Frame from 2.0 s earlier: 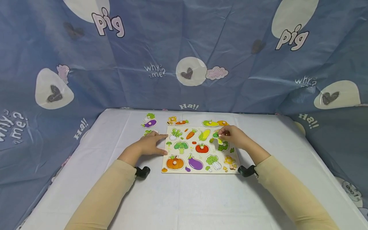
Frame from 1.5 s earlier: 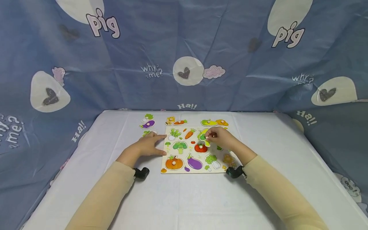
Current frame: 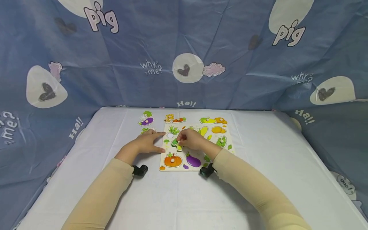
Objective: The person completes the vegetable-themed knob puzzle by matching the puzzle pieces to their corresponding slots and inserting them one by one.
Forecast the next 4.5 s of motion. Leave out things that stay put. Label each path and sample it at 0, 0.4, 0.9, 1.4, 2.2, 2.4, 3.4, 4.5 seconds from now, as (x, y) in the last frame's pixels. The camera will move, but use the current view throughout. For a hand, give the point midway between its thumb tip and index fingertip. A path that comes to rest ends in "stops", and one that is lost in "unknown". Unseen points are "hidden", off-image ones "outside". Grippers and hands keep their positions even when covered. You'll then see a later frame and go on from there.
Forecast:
right hand: (175, 143) (174, 143) (174, 144) (174, 144) (181, 138) (185, 136) (214, 121) (217, 119)

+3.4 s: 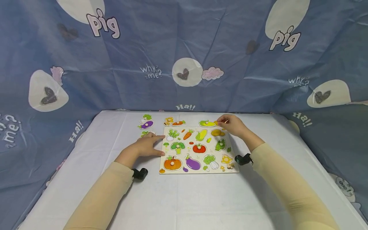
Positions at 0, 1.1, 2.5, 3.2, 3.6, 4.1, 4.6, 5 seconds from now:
orange-yellow potato puzzle piece: (220, 123) (220, 124) (221, 123) (220, 124) (219, 129) (217, 132) stops
right hand: (214, 123) (217, 122) (218, 122) (217, 123) (215, 128) (214, 131) stops

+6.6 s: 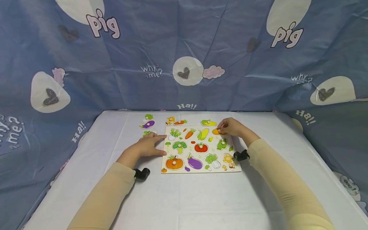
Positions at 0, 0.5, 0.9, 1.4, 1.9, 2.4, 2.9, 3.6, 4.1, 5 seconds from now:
yellow corn puzzle piece: (209, 123) (209, 123) (209, 123) (207, 125) (206, 126) (205, 125) (203, 133) (201, 137) stops
right hand: (215, 129) (210, 123) (206, 121) (204, 124) (203, 126) (202, 123) (200, 131) (198, 135) stops

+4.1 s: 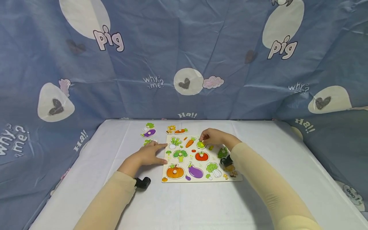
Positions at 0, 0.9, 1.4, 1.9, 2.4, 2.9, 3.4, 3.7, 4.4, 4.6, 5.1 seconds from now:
left hand: (164, 153) (164, 153) (163, 153) (164, 153) (164, 153) (163, 154) (163, 153) (164, 153) (163, 154) (163, 154) (154, 147)
right hand: (198, 143) (199, 143) (199, 143) (202, 141) (212, 140) (222, 145) (226, 148) stops

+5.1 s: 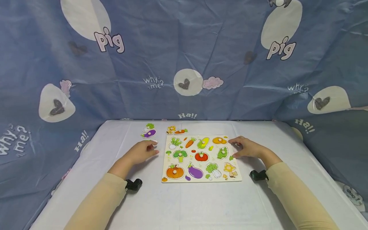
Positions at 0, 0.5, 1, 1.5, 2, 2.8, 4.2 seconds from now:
white radish puzzle piece: (153, 142) (153, 142) (152, 141) (153, 141) (159, 143) (170, 145) (172, 145)
left hand: (154, 148) (146, 143) (148, 143) (149, 143) (154, 144) (166, 146) (167, 144)

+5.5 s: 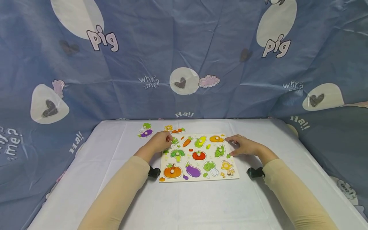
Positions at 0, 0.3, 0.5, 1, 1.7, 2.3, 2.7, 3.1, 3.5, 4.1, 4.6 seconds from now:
left hand: (168, 142) (168, 143) (168, 143) (168, 143) (165, 142) (165, 138) (172, 129) stops

